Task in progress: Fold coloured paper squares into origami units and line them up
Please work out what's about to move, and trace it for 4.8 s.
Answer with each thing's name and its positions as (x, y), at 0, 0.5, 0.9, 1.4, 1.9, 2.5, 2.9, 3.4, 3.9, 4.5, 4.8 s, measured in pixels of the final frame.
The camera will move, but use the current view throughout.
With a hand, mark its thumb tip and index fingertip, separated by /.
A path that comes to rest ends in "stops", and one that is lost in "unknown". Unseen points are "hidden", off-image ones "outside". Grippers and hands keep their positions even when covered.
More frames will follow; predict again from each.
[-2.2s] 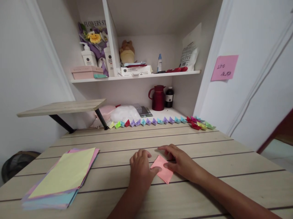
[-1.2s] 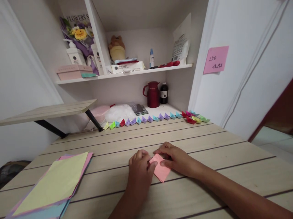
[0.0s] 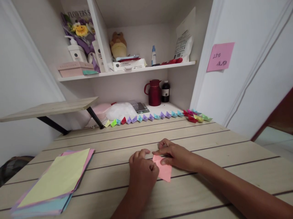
pink origami paper: (163, 168) (159, 167) (161, 166) (163, 165) (163, 165) (162, 164) (165, 164) (164, 164) (165, 163) (166, 166) (170, 168)
left hand: (151, 167)/(155, 176) (147, 159)/(143, 167) (154, 170)/(161, 164) (157, 170)/(160, 162) (153, 162)/(158, 164) (165, 168)/(156, 166) (157, 159)/(156, 166) (159, 159)/(157, 166) (159, 162)/(160, 165) (166, 168)/(161, 169) (170, 181)/(165, 167)
right hand: (164, 164)/(154, 156) (163, 164)/(154, 155) (166, 163)/(157, 154) (171, 165)/(161, 158) (168, 168)/(163, 163) (165, 163)/(165, 164) (170, 172)/(165, 163) (167, 160)/(168, 163) (180, 182)/(171, 172) (167, 159)/(171, 163) (166, 156)/(169, 158)

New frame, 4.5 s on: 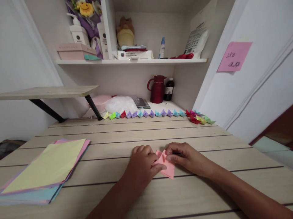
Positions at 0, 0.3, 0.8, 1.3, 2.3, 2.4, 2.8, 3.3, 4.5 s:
pink origami paper: (165, 164) (168, 166) (168, 166) (168, 166) (165, 173) (165, 173) (166, 174) (164, 169) (162, 154)
left hand: (164, 166)/(158, 166) (167, 180)/(163, 165) (163, 187)/(164, 176) (175, 200)/(171, 166) (158, 168)/(155, 152) (159, 170)/(157, 157) (157, 174)/(157, 166) (155, 167)/(156, 168) (157, 156)/(155, 157)
right hand: (167, 157)/(170, 161) (165, 153)/(168, 156) (164, 153)/(160, 148) (165, 148)/(163, 146) (160, 163)/(159, 157) (160, 164)/(158, 156) (164, 174)/(163, 164) (163, 161)/(164, 158) (161, 156)/(165, 158)

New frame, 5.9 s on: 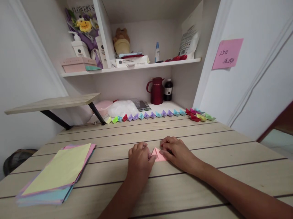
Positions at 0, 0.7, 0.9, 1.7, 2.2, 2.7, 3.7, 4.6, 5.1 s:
pink origami paper: (158, 155) (157, 156) (158, 157) (156, 153) (153, 151) (156, 141) (157, 148) (163, 159) (162, 158)
left hand: (154, 156)/(151, 160) (155, 160)/(160, 157) (157, 164)/(160, 156) (152, 155)/(154, 155) (151, 150)/(155, 151) (166, 156)/(154, 139) (153, 147)/(157, 155) (160, 156)/(160, 149) (156, 154)/(159, 159)
right hand: (162, 152)/(166, 156) (162, 154)/(160, 157) (163, 164)/(158, 155) (160, 159)/(157, 155) (157, 151)/(157, 154) (158, 144)/(157, 150) (163, 146)/(159, 149) (163, 157)/(167, 155) (164, 154)/(166, 154)

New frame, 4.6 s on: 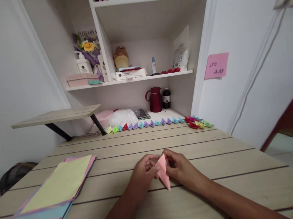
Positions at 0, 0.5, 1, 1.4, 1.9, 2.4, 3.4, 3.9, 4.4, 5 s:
pink origami paper: (163, 170) (162, 169) (161, 172) (160, 172) (160, 177) (160, 180) (160, 181) (161, 181) (159, 180) (158, 179)
left hand: (160, 167)/(160, 160) (156, 165)/(159, 171) (154, 169)/(156, 167) (155, 173)/(156, 170) (151, 180)/(156, 175) (150, 182)/(160, 184) (154, 184)/(158, 190) (152, 181)/(151, 183) (153, 182)/(152, 177) (153, 176)/(149, 171)
right hand: (164, 168)/(167, 166) (164, 165)/(166, 165) (162, 168)/(165, 168) (164, 169)/(164, 169) (165, 174)/(161, 175) (171, 184)/(161, 181) (166, 181)/(165, 184) (163, 172)/(166, 177) (160, 171)/(161, 171) (157, 173)/(154, 168)

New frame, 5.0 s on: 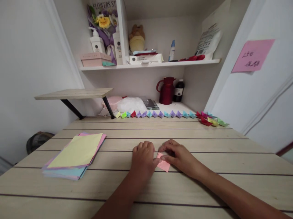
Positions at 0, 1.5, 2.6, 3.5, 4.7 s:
pink origami paper: (163, 162) (162, 154) (165, 138) (162, 143) (162, 153)
left hand: (159, 159)/(155, 154) (161, 144)/(161, 154) (157, 144)/(153, 136) (156, 144)/(159, 147) (155, 153)/(159, 156)
right hand: (163, 157)/(160, 153) (165, 153)/(170, 154) (171, 143)/(179, 149) (167, 149)/(164, 138) (167, 162)/(165, 157)

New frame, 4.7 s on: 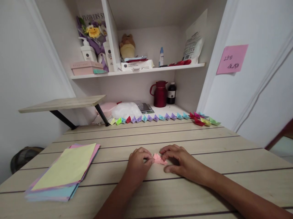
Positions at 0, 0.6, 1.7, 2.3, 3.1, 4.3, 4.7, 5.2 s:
pink origami paper: (158, 159) (156, 160) (157, 159) (156, 158) (153, 157) (157, 145) (155, 145) (158, 151)
left hand: (152, 160)/(155, 164) (156, 164)/(159, 164) (153, 158)/(153, 151) (152, 159)/(153, 158) (149, 158)/(155, 161) (154, 147)/(154, 146) (154, 147)/(154, 155) (156, 150)/(152, 158)
right hand: (164, 170)/(162, 164) (162, 162)/(161, 163) (162, 157)/(160, 157) (165, 181)/(156, 158) (154, 158)/(157, 160) (157, 146)/(159, 149) (156, 149)/(159, 153) (157, 153)/(163, 155)

